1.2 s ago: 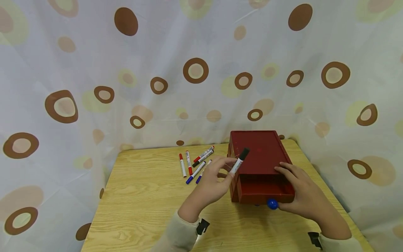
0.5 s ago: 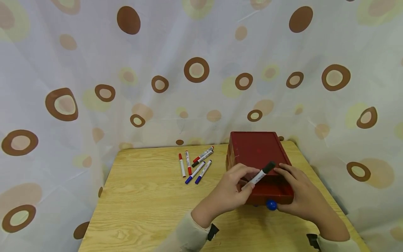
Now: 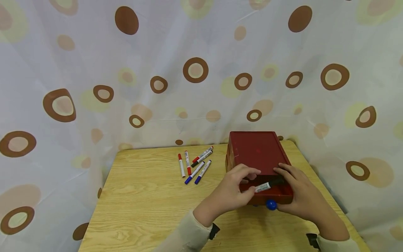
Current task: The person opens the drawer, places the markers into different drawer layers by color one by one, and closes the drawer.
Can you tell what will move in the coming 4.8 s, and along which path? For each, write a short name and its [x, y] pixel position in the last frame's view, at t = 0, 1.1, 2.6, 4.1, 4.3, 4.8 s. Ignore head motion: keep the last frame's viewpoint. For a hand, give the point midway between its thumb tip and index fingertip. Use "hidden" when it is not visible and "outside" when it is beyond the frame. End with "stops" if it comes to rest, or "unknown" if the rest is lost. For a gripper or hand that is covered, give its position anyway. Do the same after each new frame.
black-capped white marker: [267, 185] [249, 177] stops
left hand: [261, 178] [229, 173] [203, 157] [205, 162] stops

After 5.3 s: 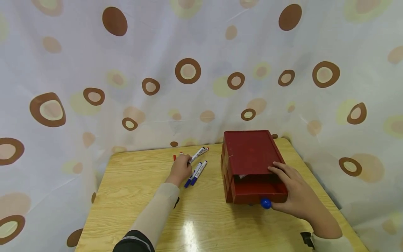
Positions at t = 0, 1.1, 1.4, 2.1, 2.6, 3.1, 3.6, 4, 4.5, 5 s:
black-capped white marker: [196, 155] [201, 155] [206, 154] [215, 154] [223, 156] [238, 158] [248, 160] [253, 163] [256, 167] [256, 170]
left hand: [196, 160] [202, 163] [206, 165] [215, 168] [221, 167] [232, 170] [240, 172] [245, 175] [245, 179] [245, 181]

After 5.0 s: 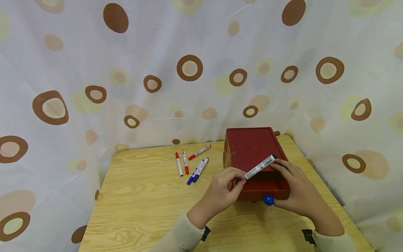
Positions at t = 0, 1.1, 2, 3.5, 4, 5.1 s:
black-capped white marker: [259, 168] [264, 175] [258, 184] stops
left hand: [248, 179] [251, 182] [252, 185] [266, 204] [274, 205] [276, 200]

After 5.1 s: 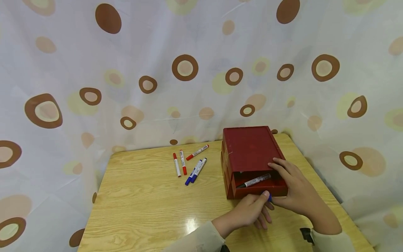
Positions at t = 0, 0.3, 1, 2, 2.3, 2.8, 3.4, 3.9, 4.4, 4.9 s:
red drawer with blue knob: [261, 187] [260, 184] [258, 179] [258, 176] stops
left hand: [273, 199] [271, 196] [269, 188] [267, 183] [266, 188] [262, 195] [262, 191] [262, 190] [264, 196] [266, 204]
right hand: [269, 179] [270, 178] [270, 177] [271, 174] [272, 172] stops

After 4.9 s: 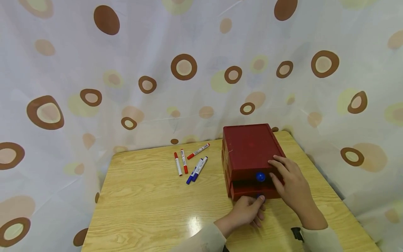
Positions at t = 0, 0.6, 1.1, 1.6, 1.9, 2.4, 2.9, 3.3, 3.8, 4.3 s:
left hand: [267, 202] [269, 208] [271, 212] [268, 217] [254, 224] [227, 193] [210, 169] [208, 167] [207, 172] [205, 180]

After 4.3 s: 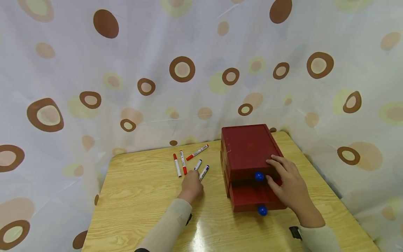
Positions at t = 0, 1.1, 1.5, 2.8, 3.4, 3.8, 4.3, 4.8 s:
blue-capped white marker: [202, 176] [202, 171] [206, 163] [250, 183] [252, 184] [250, 192] [249, 202] [249, 202]
left hand: [204, 181] [206, 175] [210, 168] [249, 187] [249, 188] [248, 187] [236, 181] [226, 179]

